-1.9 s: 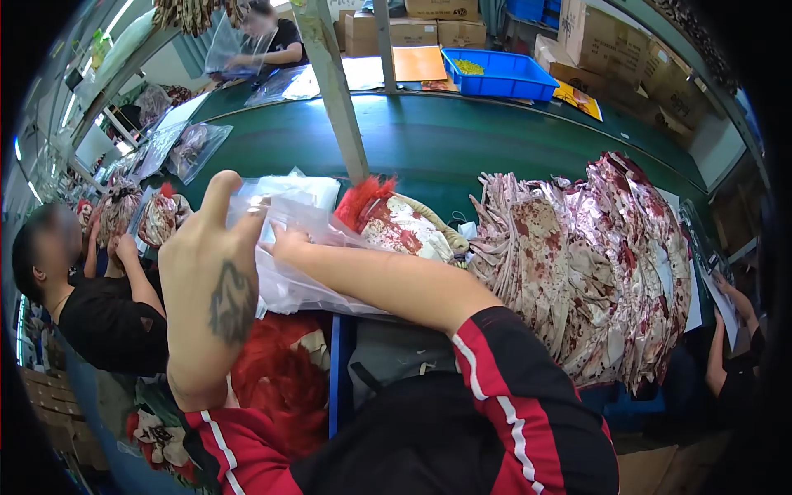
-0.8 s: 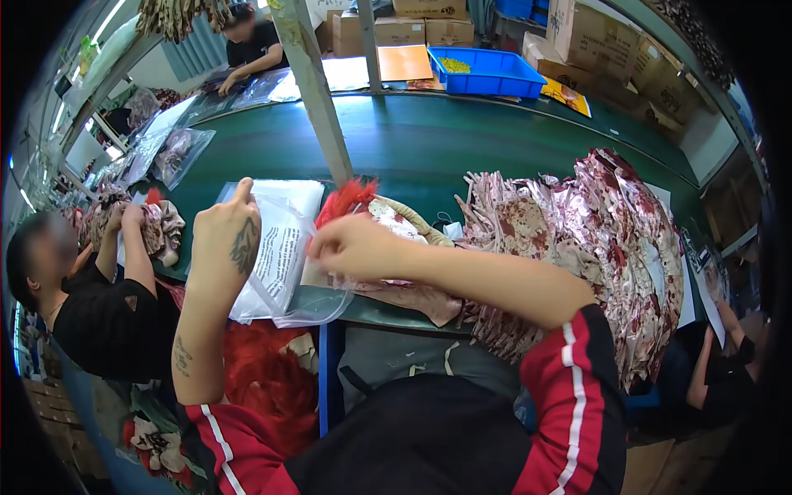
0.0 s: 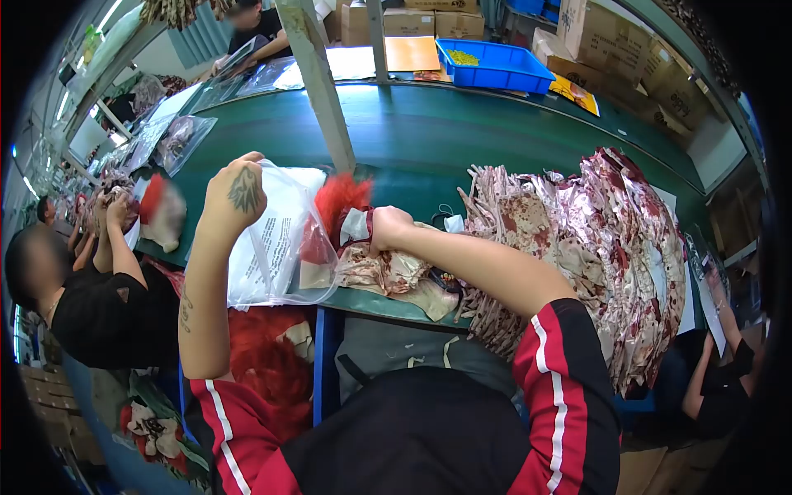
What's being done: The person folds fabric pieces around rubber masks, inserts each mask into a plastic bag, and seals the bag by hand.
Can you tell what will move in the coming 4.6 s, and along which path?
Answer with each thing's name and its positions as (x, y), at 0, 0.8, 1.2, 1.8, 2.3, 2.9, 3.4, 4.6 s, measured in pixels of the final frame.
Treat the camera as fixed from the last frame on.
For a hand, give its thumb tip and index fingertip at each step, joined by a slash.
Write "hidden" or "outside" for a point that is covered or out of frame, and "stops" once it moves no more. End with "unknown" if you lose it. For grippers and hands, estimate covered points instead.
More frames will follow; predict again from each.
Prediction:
clear plastic zip bag: (285, 241) (296, 255) (280, 190) (340, 182) (371, 234) (374, 243) (374, 245) (378, 250)
red-haired clown mask bundled with stained fabric: (375, 251) (362, 205) (374, 239) (344, 216) (330, 231) (333, 234) (338, 234) (373, 233)
left hand: (248, 190)/(252, 183) (281, 181)/(283, 175) (343, 169)/(347, 143) (359, 288)/(356, 287) (445, 323)/(433, 336) (397, 232)/(394, 216) (416, 232)/(418, 200) (445, 191)/(446, 208)
right hand: (374, 261)/(384, 235) (396, 196)/(383, 170) (368, 208)/(367, 194) (351, 195)/(341, 170) (330, 226)/(321, 196) (361, 233)/(350, 205) (413, 230)/(407, 198) (433, 310)/(423, 275)

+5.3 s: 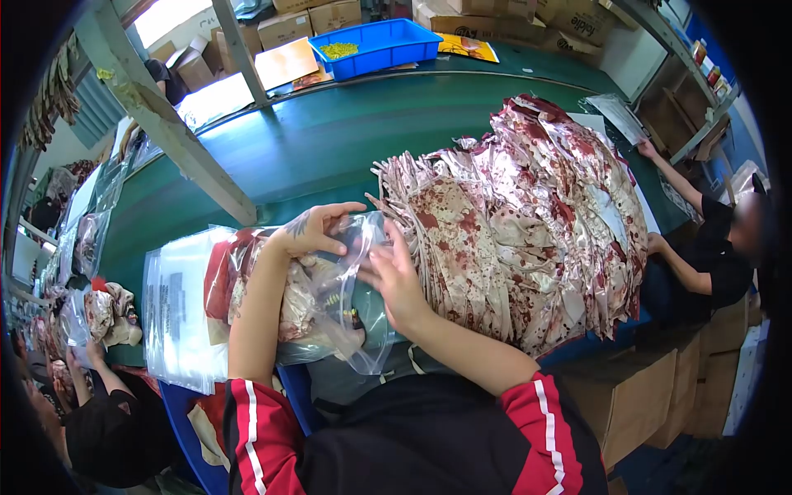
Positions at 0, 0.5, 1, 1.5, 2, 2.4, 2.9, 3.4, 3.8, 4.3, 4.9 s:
clear plastic zip bag: (309, 291) (305, 292) (309, 291) (307, 293) (300, 287) (299, 287) (300, 285) (300, 287) (295, 288) stops
left hand: (348, 238)/(361, 217) (366, 221)/(364, 217) (368, 217)/(365, 223) (364, 210)/(359, 215) (337, 190)/(336, 196) (329, 187)/(330, 193) (322, 184)/(323, 189) (313, 180)/(314, 185) (313, 180)/(313, 185) (311, 181)/(311, 185) (299, 207)/(291, 179)
right hand: (371, 263)/(385, 228) (380, 353)/(390, 301) (386, 371)/(381, 330) (404, 284)/(395, 257) (347, 201)/(355, 200) (336, 197)/(344, 202) (329, 194)/(334, 202) (343, 245)/(349, 251) (366, 310)/(372, 314) (378, 348)/(384, 357) (365, 322)/(372, 315)

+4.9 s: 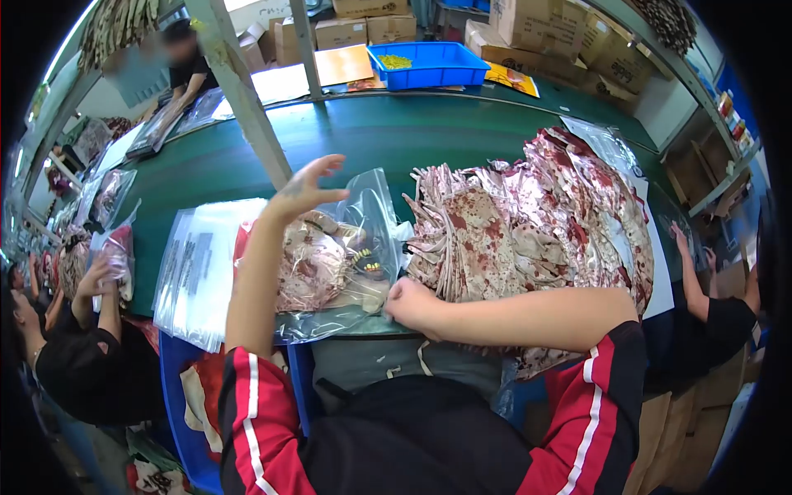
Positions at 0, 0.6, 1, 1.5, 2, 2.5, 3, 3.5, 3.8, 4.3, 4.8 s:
clear plastic zip bag: (322, 262) (320, 238) (368, 156) (340, 145) stops
red-haired clown mask bundled with stained fabric: (309, 262) (312, 239) (364, 156) (333, 143) stops
red-haired rubber clown mask: hidden hidden hidden hidden (210, 400) (230, 392) (218, 409) (158, 343) (211, 249) (282, 263) (288, 283)
left hand: (346, 191)/(342, 166) (288, 269)/(296, 239) (339, 158)/(345, 149) (344, 200)/(353, 186) (294, 374)/(295, 366) (206, 402)/(202, 407) (173, 421)/(174, 407) (164, 345)/(152, 334) (252, 284)/(225, 266) (286, 262)/(254, 252) (266, 283)/(265, 329)
right hand: (386, 307)/(393, 302) (379, 253)/(362, 253) (407, 165)/(391, 167) (389, 181)/(391, 178) (361, 267)/(365, 265) (360, 270)/(361, 264) (357, 273)/(357, 264) (323, 377)/(317, 385) (243, 301)/(238, 278) (318, 246)/(298, 227) (285, 331)/(301, 290)

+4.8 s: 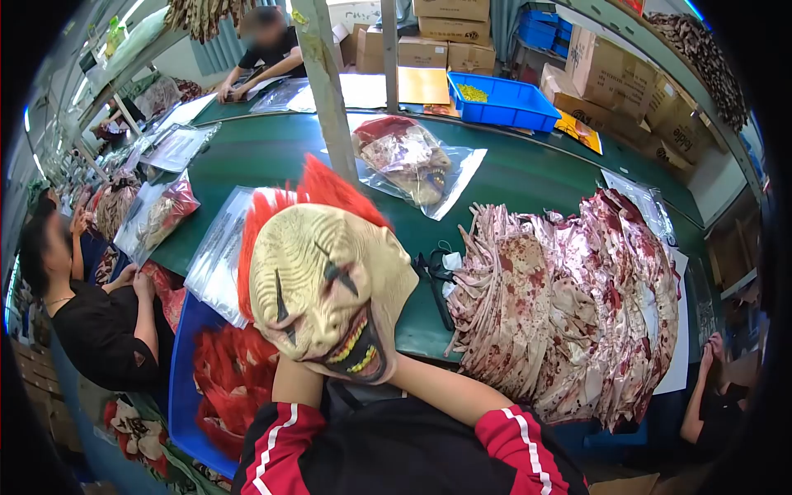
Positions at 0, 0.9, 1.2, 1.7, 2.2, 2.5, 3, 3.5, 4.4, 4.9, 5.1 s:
red-haired rubber clown mask: (324, 278) (342, 294) (363, 278) (370, 272) (360, 276) (358, 272) (362, 274) (368, 277) (374, 282) stops
blood-print fabric collar with red trim: hidden hidden hidden hidden hidden hidden hidden (641, 302) (641, 302) (655, 294) (658, 270)
left hand: (304, 273)/(290, 315) (302, 262)/(328, 248) (361, 265)/(349, 226) (340, 242)/(320, 216) (341, 245)/(323, 219) (337, 248)/(323, 224) (347, 271)/(336, 250) (374, 273)/(372, 249) (414, 321)/(425, 314) (426, 342)/(437, 338) (427, 344)/(438, 340)
right hand: (309, 326)/(335, 291) (366, 336)/(383, 308) (388, 336)/(398, 310) (411, 361)/(398, 343) (367, 276)/(367, 252) (375, 273)/(377, 249) (362, 281)/(358, 262) (363, 282)/(360, 263) (580, 310)/(583, 284) (658, 288)/(662, 272) (675, 281)/(677, 264)

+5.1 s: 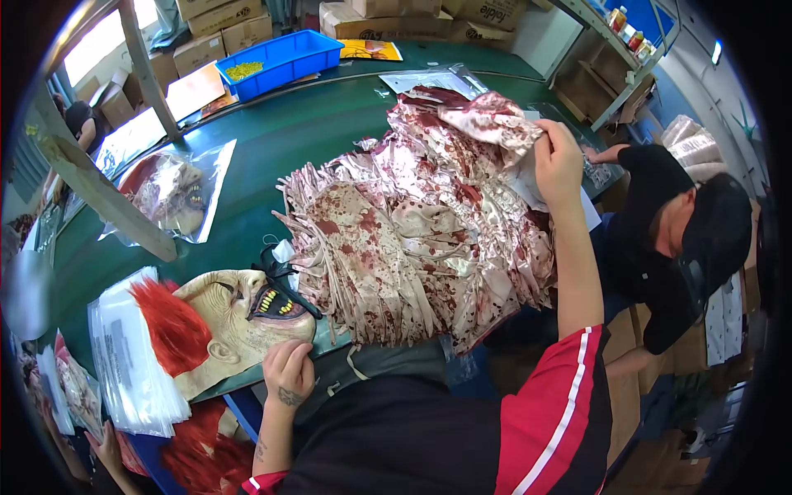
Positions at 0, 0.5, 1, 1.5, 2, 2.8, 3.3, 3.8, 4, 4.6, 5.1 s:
blood-print fabric collar with red trim: (507, 142) (461, 222) (355, 284) (251, 340) (232, 348) (228, 360) (224, 342) (228, 328) (214, 330) (252, 383) (206, 347)
left hand: (305, 354)/(310, 345) (391, 285)/(391, 249) (266, 221)/(276, 201) (160, 338)/(177, 323) (165, 377)/(162, 381) (151, 391)/(127, 382) (166, 356)/(138, 319) (242, 350)/(196, 318) (251, 377)/(211, 325) (213, 363)/(201, 344) (199, 286)/(178, 289)
right hand: (534, 144)/(529, 126) (454, 163)/(428, 142) (398, 211)/(341, 183) (348, 247)/(280, 272) (323, 278)/(332, 272) (305, 300)/(297, 299) (302, 263)/(277, 251) (278, 364)/(235, 306) (265, 382)/(220, 321) (256, 386)/(214, 330) (264, 341)/(250, 311)

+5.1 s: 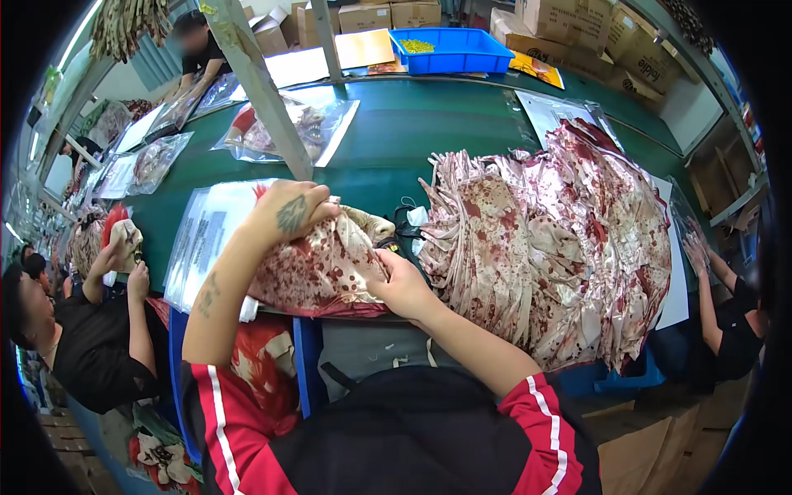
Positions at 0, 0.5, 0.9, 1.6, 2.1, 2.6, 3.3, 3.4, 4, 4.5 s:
blood-print fabric collar with red trim: (316, 266) (323, 258) (318, 250) stops
blood-print fringed fabric piece: (489, 229) (489, 229) (489, 229) (484, 220) (478, 218) (478, 212) (491, 243) (498, 244) (426, 236) (362, 249)
left hand: (337, 209)/(313, 205) (349, 210)/(335, 210) (408, 210)/(407, 181) (474, 218)/(480, 211) (469, 220)/(473, 210) (472, 217)/(472, 202) (479, 241)/(481, 224) (477, 243)/(477, 213) (454, 317)/(471, 246) (352, 297)/(348, 279)
right hand: (372, 285)/(369, 254) (389, 281)/(388, 251) (431, 289)/(428, 260) (513, 236)/(516, 211) (498, 238)/(500, 222) (493, 231)/(490, 222) (496, 241)/(495, 228) (500, 241)/(499, 229) (404, 225)/(407, 208) (366, 208)/(367, 198)

